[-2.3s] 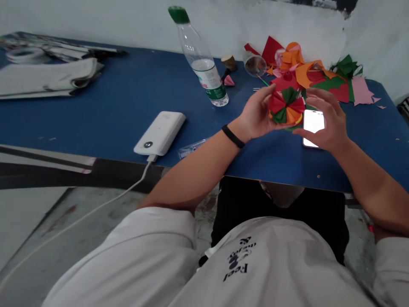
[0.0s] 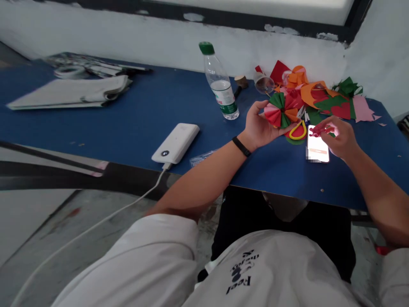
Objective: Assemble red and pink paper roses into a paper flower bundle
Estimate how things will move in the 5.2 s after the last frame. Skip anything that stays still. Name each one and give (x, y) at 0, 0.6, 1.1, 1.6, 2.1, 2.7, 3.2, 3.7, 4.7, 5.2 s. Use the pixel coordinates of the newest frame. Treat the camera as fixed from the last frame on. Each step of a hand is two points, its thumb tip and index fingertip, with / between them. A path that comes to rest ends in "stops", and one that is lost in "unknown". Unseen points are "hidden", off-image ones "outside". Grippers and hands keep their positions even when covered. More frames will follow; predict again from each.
multicolored paper flower bundle: (282, 110) (294, 118) (300, 125) (301, 126) (300, 128) (301, 125) (297, 124) (301, 129) (293, 119) (295, 127)
small pink paper rose: (314, 131) (302, 163) (302, 163) (302, 163) (302, 163) (302, 163) (302, 163) (302, 163) (299, 168) (306, 140)
left hand: (269, 98)/(287, 99) (278, 102)/(301, 111) (296, 115)/(299, 120) (300, 129)/(295, 107) (298, 127)/(295, 114) (302, 137)/(289, 125) (293, 147)/(294, 98) (295, 156)/(304, 110) (285, 110)/(301, 110) (294, 150)/(303, 111)
right hand: (317, 134)/(316, 131) (299, 137)/(309, 121) (309, 128)/(312, 120) (301, 140)/(310, 117) (299, 144)/(308, 123) (304, 144)/(304, 139) (304, 140)/(312, 128) (301, 140)/(314, 124) (302, 169)/(299, 167) (303, 151)/(310, 141)

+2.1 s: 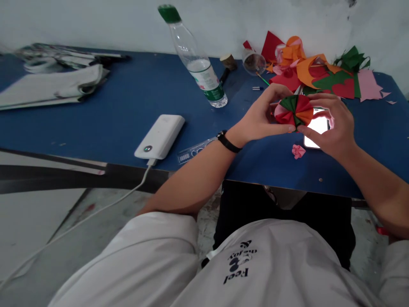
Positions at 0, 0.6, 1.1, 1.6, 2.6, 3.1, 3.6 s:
multicolored paper flower bundle: (294, 112) (294, 108) (290, 107) (295, 112) (286, 101) (289, 110) (287, 109)
small pink paper rose: (298, 152) (298, 152) (298, 152) (298, 152) (295, 158) (300, 125) (300, 126)
left hand: (290, 110)/(287, 94) (296, 122)/(279, 107) (287, 134)/(287, 74) (289, 144)/(299, 89) (274, 90)/(296, 90) (288, 137)/(298, 91) (289, 134)/(297, 89)
right hand: (293, 131)/(303, 105) (299, 130)/(298, 124) (299, 125)/(308, 110) (296, 126)/(311, 105) (299, 159)/(296, 156) (298, 138)/(306, 126) (301, 132)/(307, 130)

